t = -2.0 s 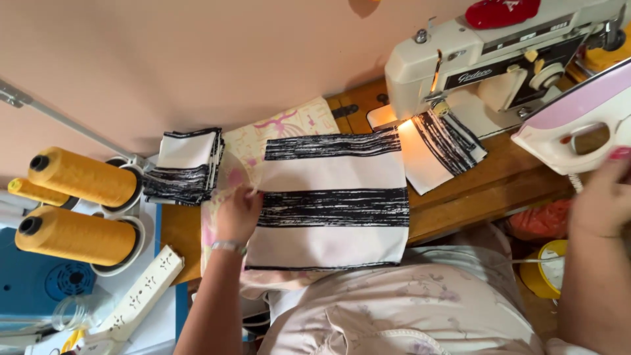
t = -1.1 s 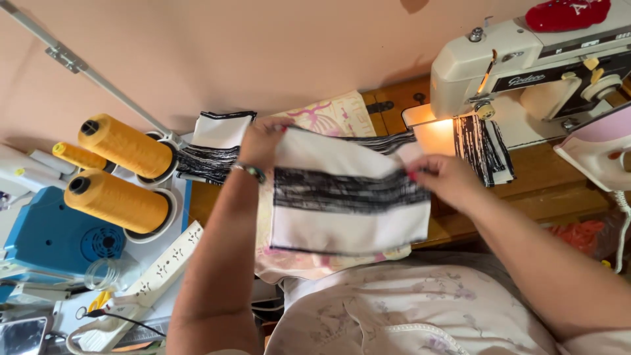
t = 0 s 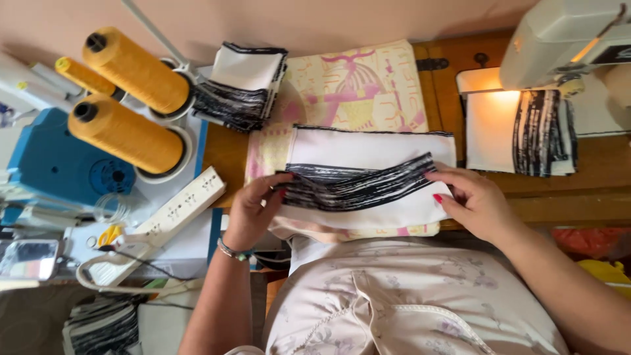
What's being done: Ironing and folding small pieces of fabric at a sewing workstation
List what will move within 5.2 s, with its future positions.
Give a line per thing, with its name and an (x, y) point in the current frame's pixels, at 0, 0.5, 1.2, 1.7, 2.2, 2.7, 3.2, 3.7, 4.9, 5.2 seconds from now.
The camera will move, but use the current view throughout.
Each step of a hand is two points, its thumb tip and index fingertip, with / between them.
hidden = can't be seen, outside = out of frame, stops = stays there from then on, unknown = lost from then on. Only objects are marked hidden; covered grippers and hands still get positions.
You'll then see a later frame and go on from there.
black and white striped cloth: (367, 179) (373, 169) (377, 170) (373, 168) (378, 167) (367, 158) (337, 163) (326, 163) stops
left hand: (283, 192)/(290, 174) (294, 149)/(304, 128) (298, 133)/(298, 130) (298, 123)/(297, 125) (382, 164)/(375, 133) (376, 162)/(376, 136) (367, 175)/(365, 156) (355, 198)/(356, 183) (300, 200)/(308, 184) (303, 197)/(310, 184)
right hand: (441, 199)/(432, 178) (452, 174)/(456, 149) (445, 136)/(445, 135) (443, 134)/(446, 133) (439, 139)/(441, 135) (381, 115)/(365, 110) (302, 133)/(300, 122) (288, 130)/(289, 120) (327, 120)/(343, 113) (330, 125)/(344, 125)

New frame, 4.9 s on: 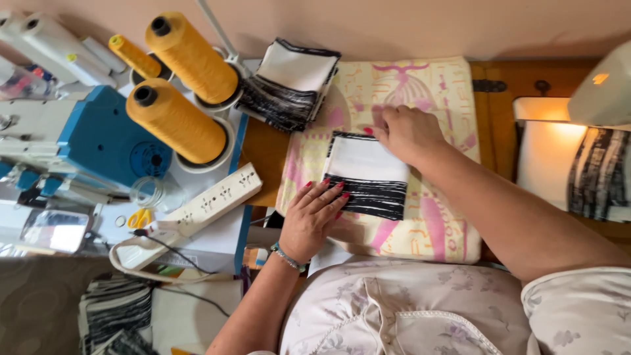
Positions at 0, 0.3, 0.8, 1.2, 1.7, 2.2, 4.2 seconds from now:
black and white striped cloth: (367, 176) (368, 176) (376, 169) (391, 159) stops
left hand: (339, 212)/(348, 196) (341, 208)/(349, 196) (354, 200)/(358, 191) (372, 194)/(376, 183) (373, 194)/(374, 180) (373, 195)/(374, 180) (359, 131)/(348, 130)
right hand: (370, 132)/(387, 126) (373, 137)/(386, 138) (378, 133)/(390, 132) (397, 134)/(398, 116) (408, 192)/(401, 173) (430, 193)/(414, 175) unknown

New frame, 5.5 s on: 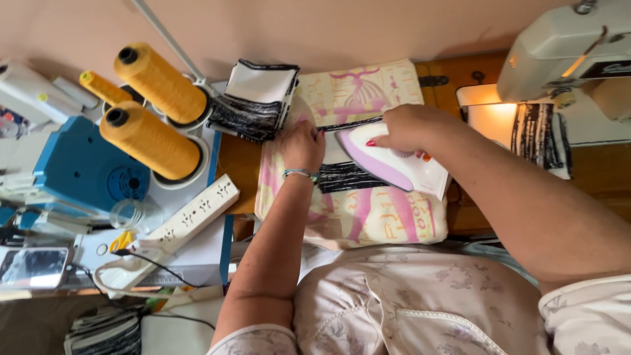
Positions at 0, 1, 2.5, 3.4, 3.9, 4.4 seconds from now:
white and lilac iron: (394, 160) (396, 174) (369, 185) stops
black and white striped cloth: (345, 160) (350, 150) (341, 145) stops
right hand: (371, 146)/(391, 134) (383, 169)/(396, 154) (360, 186)/(366, 166) stops

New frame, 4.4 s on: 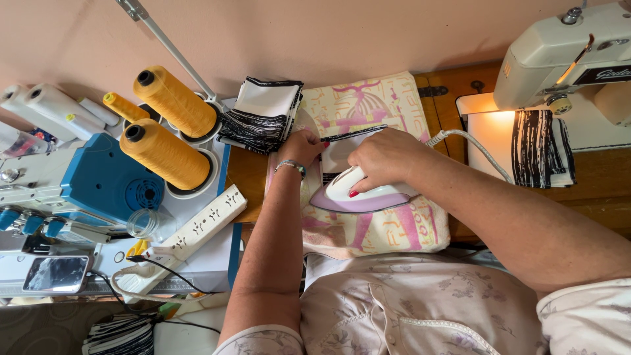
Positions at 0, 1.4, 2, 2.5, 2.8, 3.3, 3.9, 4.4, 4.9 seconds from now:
white and lilac iron: (367, 190) (365, 190) (368, 189) (364, 155) (351, 142) (389, 103) (388, 59) stops
black and white striped cloth: (342, 154) (342, 154) (343, 156) (353, 177) (353, 170) (353, 157) (357, 158) (255, 82) (257, 104)
left hand: (326, 146)/(321, 148) (326, 146)/(321, 148) (326, 144)/(322, 146) (328, 191)/(317, 187) (329, 193)/(316, 189) (320, 182)/(313, 183) (332, 161)/(328, 134) (233, 92)/(222, 73) (236, 115)/(220, 104)
right hand: (357, 190)/(364, 172) (357, 190)/(366, 172) (360, 187)/(368, 169) (351, 153)/(360, 135) (338, 143)/(347, 125) (370, 89)/(397, 75) (401, 83)/(413, 71) (447, 130)/(454, 106) (522, 177)/(529, 162)

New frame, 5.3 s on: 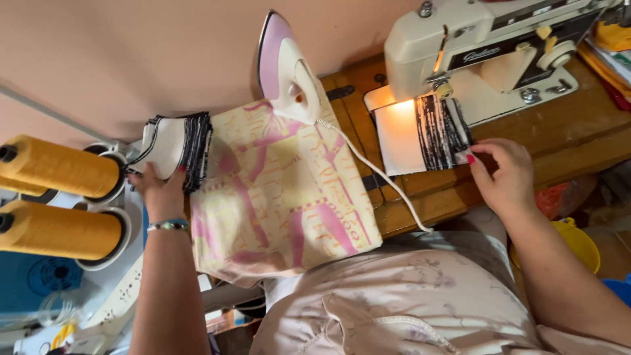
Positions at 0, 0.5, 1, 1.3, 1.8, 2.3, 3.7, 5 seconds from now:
white and lilac iron: (287, 73) (287, 73) (287, 73) (287, 73) (287, 73) (287, 73) (287, 73) (304, 150)
black and white striped cloth: (422, 136) (429, 140) (370, 264) (341, 275) (300, 196) (296, 179) (293, 214) (292, 218)
left hand: (177, 171)/(162, 166) (331, 204)/(327, 185) (385, 316)/(384, 283) (341, 241)/(339, 221) (195, 178)/(195, 173) (326, 268)/(327, 255) (228, 194)/(228, 177) (235, 197)/(232, 183)
right hand: (474, 158)/(474, 149) (462, 145)/(470, 138) (416, 283)/(391, 277) (376, 196)/(367, 184) (399, 66)/(403, 56) (262, 50)/(272, 62) (335, 124)/(340, 115) (285, 143)/(301, 124)

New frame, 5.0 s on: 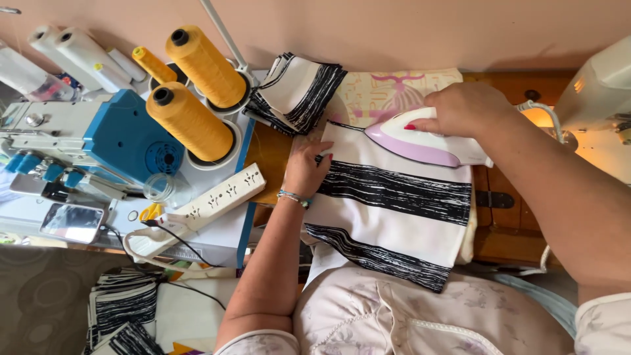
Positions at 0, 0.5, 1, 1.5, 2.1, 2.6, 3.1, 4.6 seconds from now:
white and lilac iron: (426, 140) (378, 133) (380, 134) (431, 137) (442, 132) (447, 131) (420, 149) (417, 102)
black and white striped cloth: (386, 200) (389, 205) (392, 203) (391, 201) (372, 200) (377, 200) (387, 203) (386, 197)
left hand: (329, 158)/(331, 144) (325, 153)/(325, 147) (323, 154)/(320, 150) (325, 153)/(322, 148) (317, 152)/(315, 148) (316, 152)/(315, 148) (312, 180)/(304, 156) (313, 180)/(308, 168)
right hand: (413, 125)/(432, 113) (359, 120)/(377, 110) (363, 117)/(380, 108) (415, 122)/(431, 111) (421, 117)/(434, 107) (420, 116)/(436, 108) (396, 135)/(416, 127) (397, 91)/(423, 73)

